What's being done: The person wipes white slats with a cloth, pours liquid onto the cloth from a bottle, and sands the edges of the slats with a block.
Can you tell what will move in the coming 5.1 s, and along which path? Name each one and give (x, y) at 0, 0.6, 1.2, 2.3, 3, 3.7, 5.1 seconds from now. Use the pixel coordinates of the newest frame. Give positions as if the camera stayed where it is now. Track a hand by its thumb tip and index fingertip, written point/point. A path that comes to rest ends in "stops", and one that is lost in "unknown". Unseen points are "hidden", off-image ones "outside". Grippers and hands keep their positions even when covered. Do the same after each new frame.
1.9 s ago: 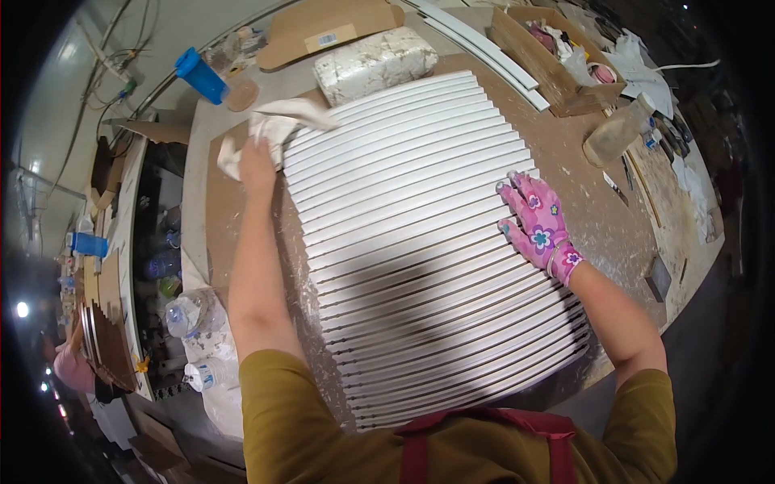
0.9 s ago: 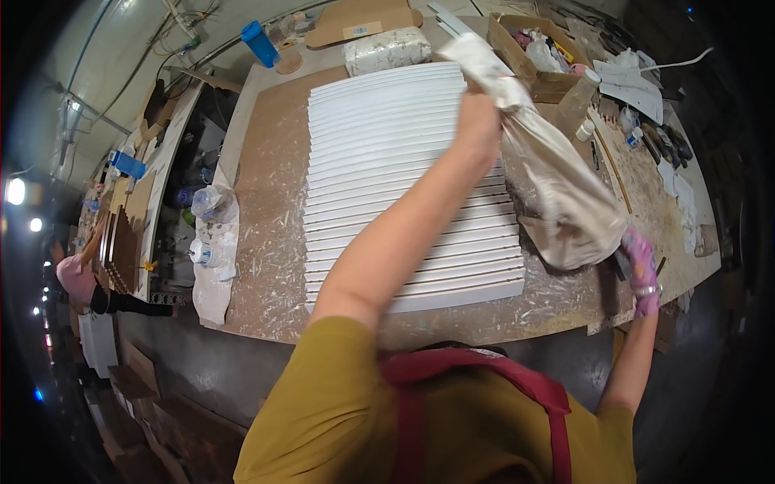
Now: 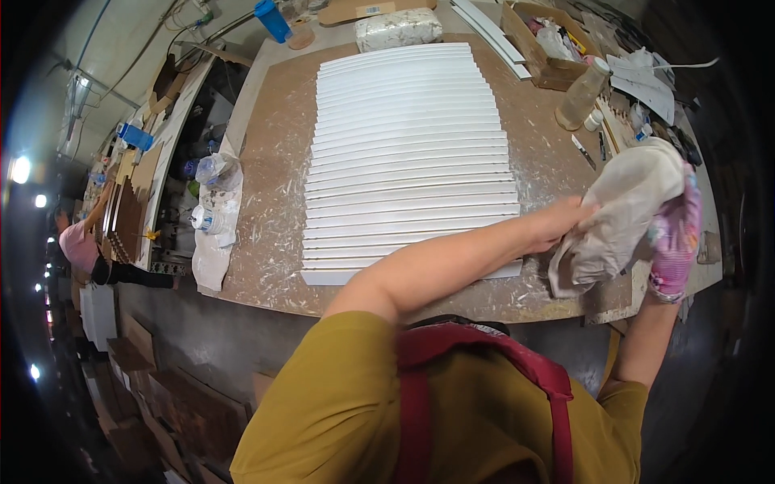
cream cloth rag: (620, 212) (592, 241) (603, 256) (589, 238) (596, 171) (613, 219) (424, 185)
clear bottle of yellowish liquid: (581, 96) (581, 96) (601, 100) (545, 172) (571, 125) hidden hidden
left hand: (598, 203)/(606, 212) (630, 169)/(628, 177) (594, 123)/(589, 85) (543, 179)/(578, 193) (557, 134)/(585, 113) (537, 104)/(528, 64) (372, 279)/(374, 220)
right hand: (658, 211)/(679, 173) (603, 249)/(600, 225) (601, 278)/(608, 268) (611, 247)/(601, 222) (630, 178)/(605, 160) (620, 238)/(620, 220) (468, 179)/(469, 167)

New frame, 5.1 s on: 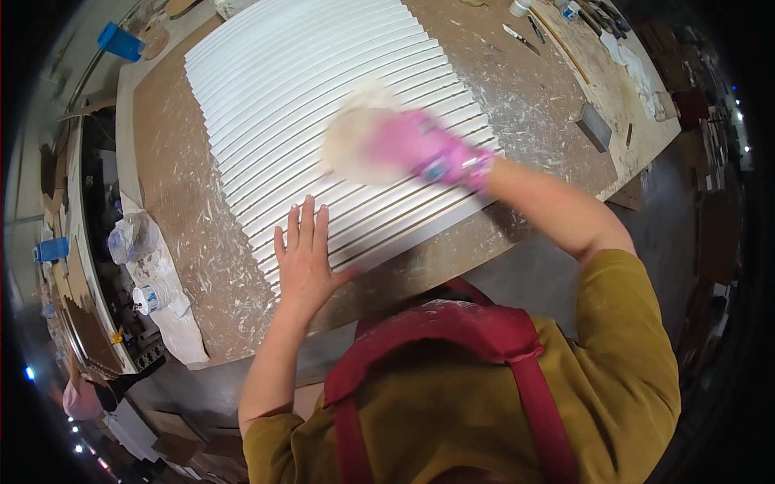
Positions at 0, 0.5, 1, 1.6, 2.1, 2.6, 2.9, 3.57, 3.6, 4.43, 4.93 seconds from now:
cream cloth rag: (358, 139) (442, 168) (504, 138) (249, 213) (199, 242) (183, 189) (340, 63) (309, 49) (282, 62) (169, 63) (168, 54)
left hand: (351, 271)/(320, 208) (351, 266)/(318, 206) (361, 259)/(325, 202) (253, 232)/(253, 209) (208, 261)/(205, 243) (189, 197)/(179, 184) (358, 76)/(350, 51) (299, 63)/(296, 41) (284, 72)/(281, 49) (178, 53)/(172, 52) (150, 54)/(161, 48)
right hand: (409, 111)/(403, 96) (464, 184)/(458, 168) (507, 179)/(500, 157) (412, 245)/(401, 152) (415, 241)/(396, 178) (411, 239)/(391, 182) (393, 75)/(390, 33) (388, 80)/(386, 44) (388, 80)/(386, 44) (394, 84)/(389, 44) (360, 67)/(362, 25)

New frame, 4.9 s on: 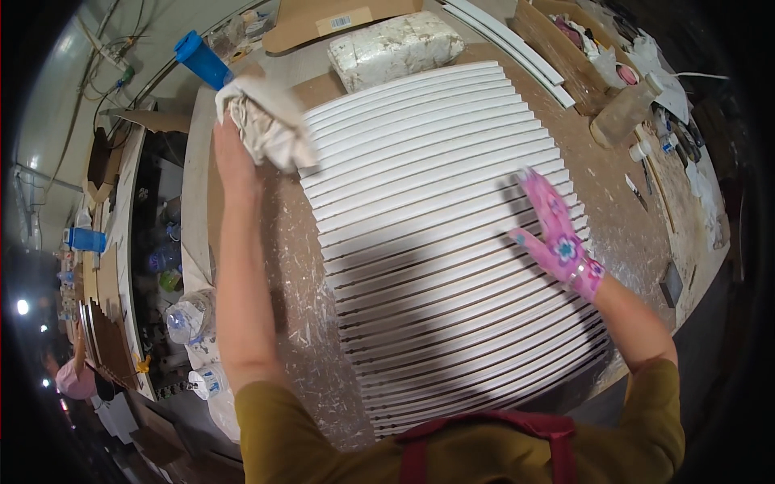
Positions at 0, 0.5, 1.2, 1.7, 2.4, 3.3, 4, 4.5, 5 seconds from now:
cream cloth rag: (264, 121) (331, 104) (409, 90) (615, 171) (634, 185) stops
row of white slats: (446, 242) (446, 242) (446, 242) (446, 242) (445, 241) (451, 280) stops
thin paint spatula: (194, 391) (194, 391) (194, 391) (194, 391) (194, 391) (194, 391) (194, 391) (197, 374) (191, 372)
left hand: (240, 115)/(254, 107) (320, 119)/(309, 109) (317, 120)/(305, 107) (305, 114)/(285, 100) (291, 152)/(282, 148) (294, 375)/(292, 349) (297, 423)/(282, 408) (200, 370)/(194, 373) (194, 373)/(194, 374)
right hand: (511, 231)/(518, 172) (369, 103)/(354, 90) (431, 83)/(436, 79) (624, 191)/(619, 169) (493, 92)/(501, 107) (577, 168)/(566, 148) (557, 321)/(568, 285) (264, 402)/(248, 382) (254, 387)/(256, 391)

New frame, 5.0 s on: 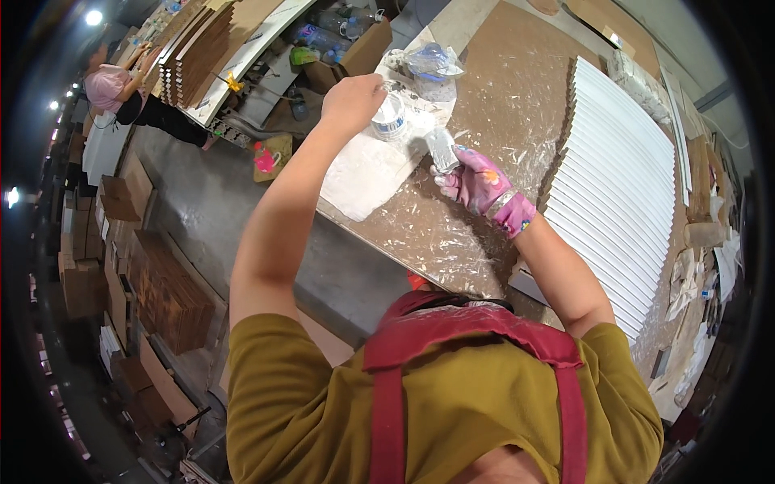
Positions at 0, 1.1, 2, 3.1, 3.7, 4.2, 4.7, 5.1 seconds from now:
small paint-covered block: (441, 149) (389, 102) (385, 102) (374, 72) (377, 93) (376, 83) (389, 68) (393, 105)
thin paint spatula: (385, 92) (349, 89) (362, 114) (366, 112) (361, 94) (369, 94) stops
left hand: (382, 95)/(372, 98) (321, 96)/(323, 101) (348, 119)/(349, 122) (357, 110)/(354, 118) (362, 92)/(354, 95) (368, 89)/(362, 91) (359, 94)/(352, 95) (362, 85)/(355, 88)
right hand: (457, 149)/(442, 155) (403, 95)/(396, 101) (407, 95)/(398, 103) (384, 81)/(389, 77) (398, 109)/(397, 97) (394, 97)/(394, 85) (411, 68)/(403, 70) (411, 105)/(405, 102)

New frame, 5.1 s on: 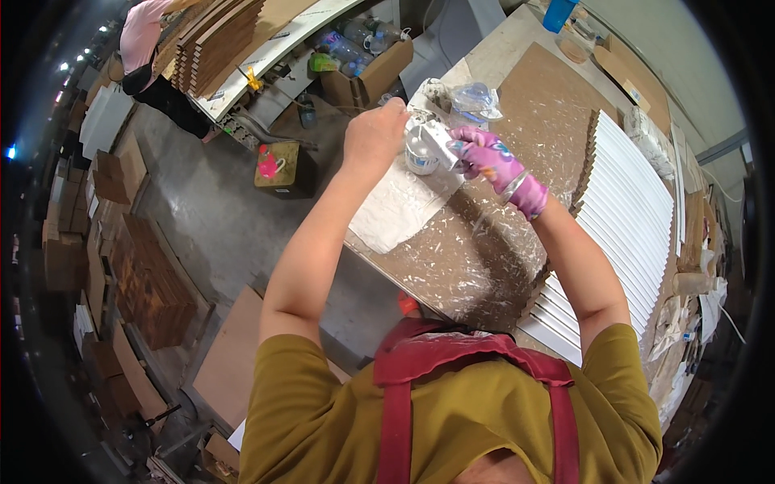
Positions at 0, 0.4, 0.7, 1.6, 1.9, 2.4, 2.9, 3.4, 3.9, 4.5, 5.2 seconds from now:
small paint-covered block: (440, 143) (420, 105) (430, 92) (584, 311) (550, 303) (538, 309) (535, 316) (605, 364) (608, 333) (548, 269) (623, 334)
thin paint spatula: (412, 126) (420, 129) (416, 126) (418, 142) stops
left hand: (408, 114)/(400, 116) (418, 123)/(410, 121) (415, 125)/(408, 124) (507, 326)/(513, 286) (511, 322)/(515, 289) (506, 323)/(515, 289) (494, 314)/(506, 284) (492, 313)/(503, 279) (509, 324)/(521, 284) (512, 329)/(523, 288) (492, 318)/(503, 281)
right hand: (452, 144)/(445, 139) (429, 117)/(429, 105) (440, 96)/(435, 94) (581, 326)/(596, 308) (542, 315)/(560, 293) (533, 331)/(552, 310) (533, 338)/(541, 317) (597, 376)/(612, 367) (605, 342)/(618, 329) (544, 288)/(557, 267) (625, 351)/(637, 343)

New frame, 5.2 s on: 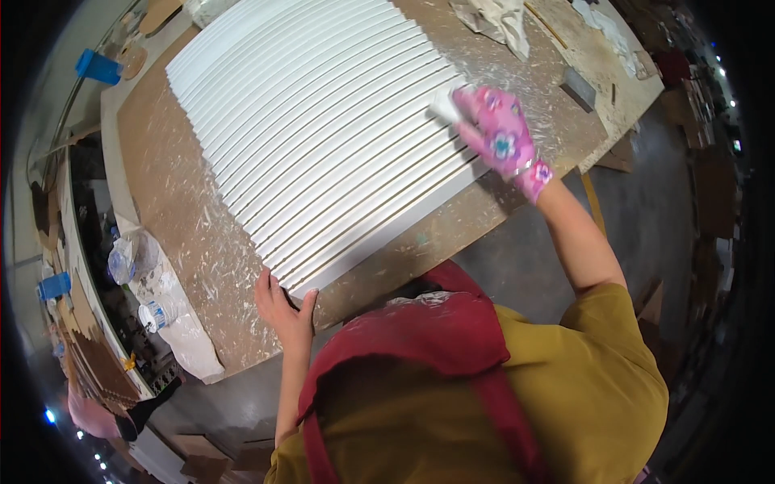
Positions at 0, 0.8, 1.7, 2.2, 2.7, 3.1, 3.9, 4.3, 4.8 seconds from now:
small paint-covered block: (446, 105) (233, 214) (455, 66) (233, 164) (238, 176) (447, 26) (206, 142) (249, 111) (399, 25)
left hand: (316, 292)/(276, 274) (329, 284)/(286, 264) (308, 299)/(268, 272) (205, 171)/(183, 165) (202, 171)/(184, 165) (191, 169)/(174, 163) (198, 144)/(179, 140) (194, 150)/(178, 148) (189, 140)/(173, 136)
right hand: (475, 112)/(477, 85) (257, 221)/(228, 201) (466, 82)/(469, 56) (251, 163)/(244, 153) (256, 177)/(258, 171) (456, 37)/(460, 18) (220, 136)/(214, 130) (272, 115)/(266, 100) (415, 34)/(409, 15)

